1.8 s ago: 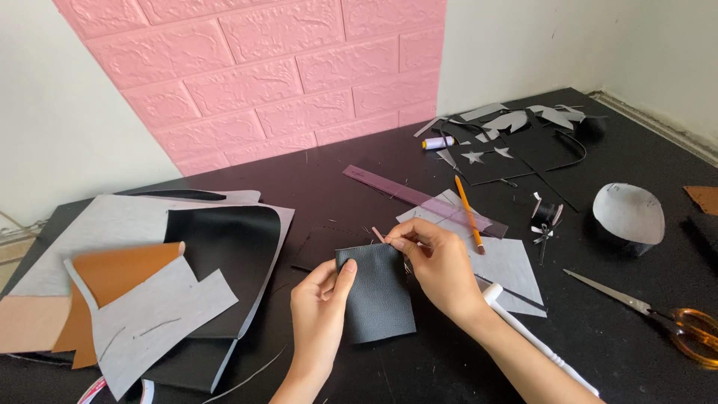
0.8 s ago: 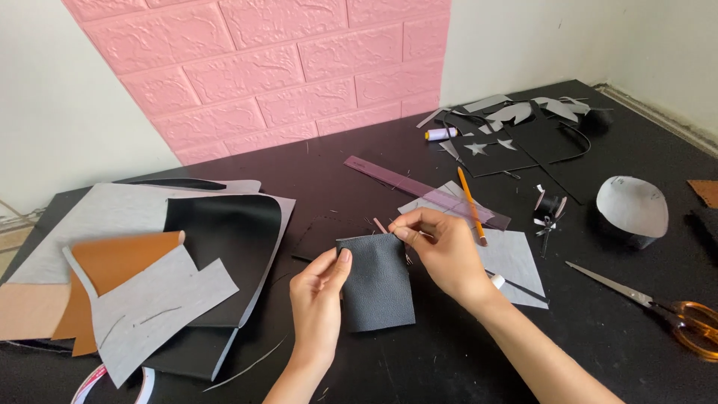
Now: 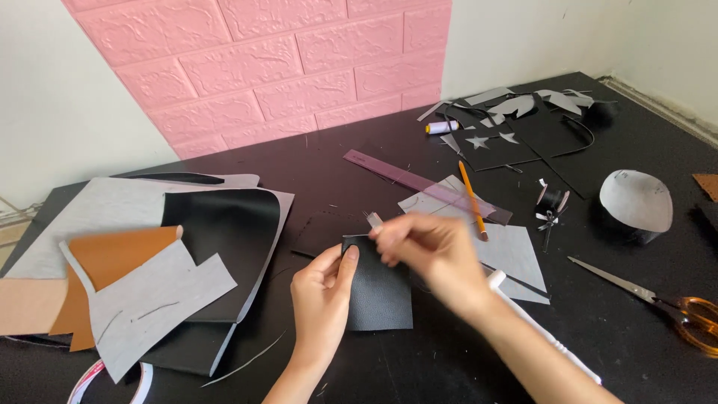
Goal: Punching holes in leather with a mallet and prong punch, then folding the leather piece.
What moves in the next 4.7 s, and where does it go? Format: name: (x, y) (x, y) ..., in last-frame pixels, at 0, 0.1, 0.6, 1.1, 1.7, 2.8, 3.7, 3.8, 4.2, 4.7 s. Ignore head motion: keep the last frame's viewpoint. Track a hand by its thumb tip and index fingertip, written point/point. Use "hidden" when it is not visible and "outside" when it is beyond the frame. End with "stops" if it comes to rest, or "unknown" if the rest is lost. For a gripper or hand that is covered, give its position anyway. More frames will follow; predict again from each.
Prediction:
folded black leather piece: (378, 285) (379, 293) (379, 297) (378, 301) (379, 305) (362, 298) (358, 285) (359, 287) (366, 300) (367, 304)
sewing needle with thread: hidden hidden hidden hidden hidden hidden hidden (388, 251) (360, 245) (365, 248)
left hand: (355, 251)/(365, 255) (356, 253)/(361, 276) (357, 255)/(371, 260) (357, 255)/(372, 254) (362, 260)/(373, 263) (355, 257)/(356, 238) (335, 242)/(338, 241) (334, 243)/(335, 242) (352, 251)/(349, 238) (358, 255)/(356, 247)
right hand: (380, 240)/(381, 249) (365, 255)/(359, 262) (367, 256)/(363, 265) (367, 260)/(364, 269) (371, 260)/(372, 273) (368, 255)/(365, 263) (371, 254)/(365, 255) (371, 255)/(366, 254) (370, 255)/(363, 252) (376, 257)/(366, 259)

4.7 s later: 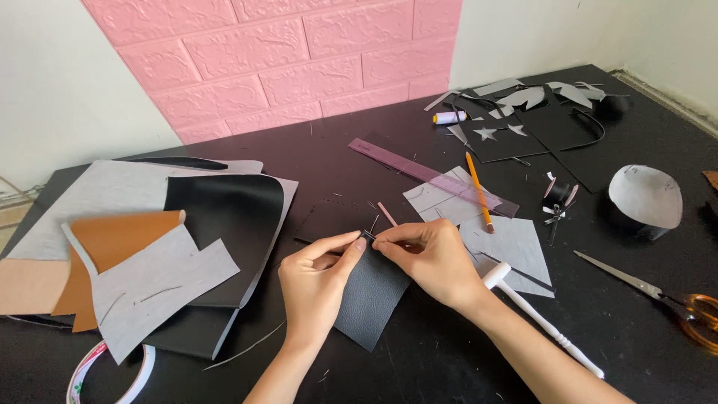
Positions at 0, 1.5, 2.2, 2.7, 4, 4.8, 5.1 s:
sewing needle with thread: (369, 236) hidden hidden (359, 232) (362, 228) (347, 215) (347, 223)
left hand: (362, 243)/(360, 235) (363, 247)/(368, 243) (361, 246)/(366, 247) (346, 239)/(347, 232) (358, 243)/(362, 241) (347, 234)/(349, 232) (340, 227)/(358, 231)
right hand: (380, 245)/(370, 247) (382, 247)/(374, 253) (376, 245)/(370, 252) (372, 245)/(368, 255) (374, 242)/(371, 247) (376, 229)/(367, 221) (374, 235)/(366, 239)

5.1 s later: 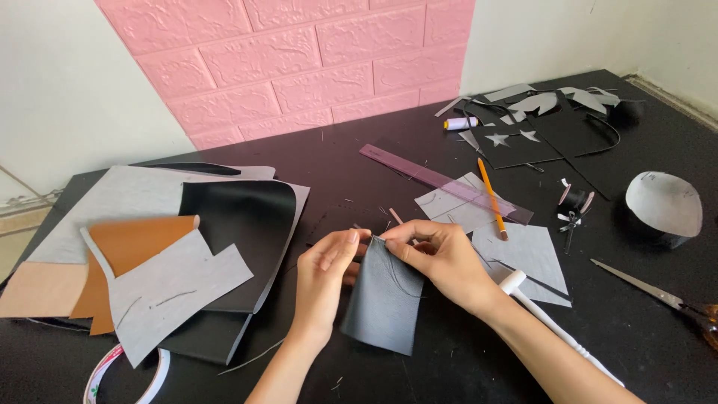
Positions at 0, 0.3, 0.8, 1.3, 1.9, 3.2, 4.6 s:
folded black leather piece: (386, 297) (386, 303) (390, 307) (393, 308) (398, 309) (396, 300) (397, 308)
sewing needle with thread: (361, 229) (361, 235) (357, 237) (224, 199) (226, 202) (365, 250) (372, 248)
left hand: (354, 234)/(371, 238) (368, 243)/(374, 248) (360, 239)/(363, 246) (229, 201)/(237, 202) (225, 205)/(233, 207) (359, 251)/(359, 259) (361, 253)/(368, 257)
right hand: (388, 241)/(380, 245) (382, 249)/(375, 250) (380, 251)/(377, 257) (381, 251)/(378, 257) (379, 255)/(378, 259) (385, 252)/(381, 247) (383, 251)/(381, 264)

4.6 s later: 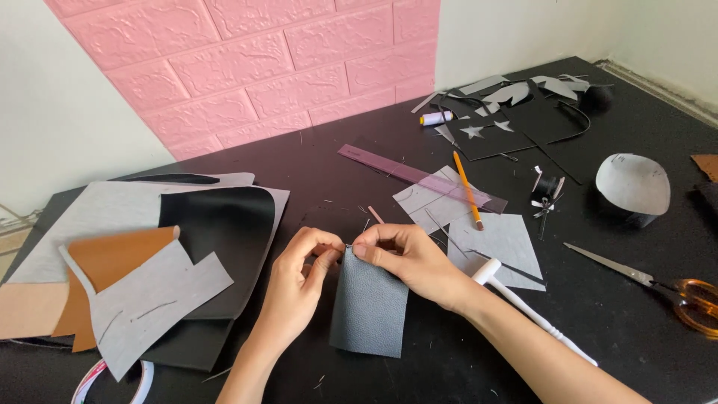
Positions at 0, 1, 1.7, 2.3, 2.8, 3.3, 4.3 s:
folded black leather piece: (371, 303) (370, 304) (374, 305) (374, 304) (370, 302) (371, 301) (362, 239)
sewing needle with thread: (346, 246) (348, 246) (350, 248) hidden hidden hidden (192, 217)
left hand: (335, 252)/(342, 255) (344, 251)/(348, 254) (345, 251)/(348, 258) (346, 250)/(350, 257) (347, 249)/(351, 257) (348, 251)/(353, 257) (184, 213)/(194, 213)
right hand: (355, 248)/(355, 261) (355, 249)/(353, 259) (356, 253)/(353, 262) (355, 252)/(358, 262) (357, 250)/(358, 259) (360, 248)/(358, 258) (366, 260)/(363, 270)

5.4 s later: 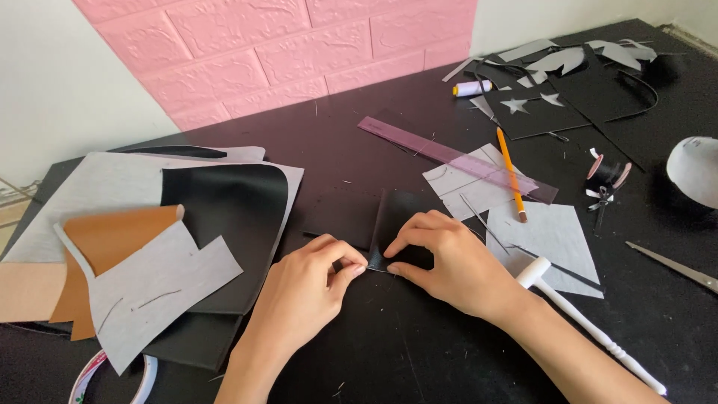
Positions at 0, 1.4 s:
left hand: (356, 266)/(356, 278) (371, 251)/(375, 257)
right hand: (391, 269)/(387, 258) (396, 253)/(398, 228)

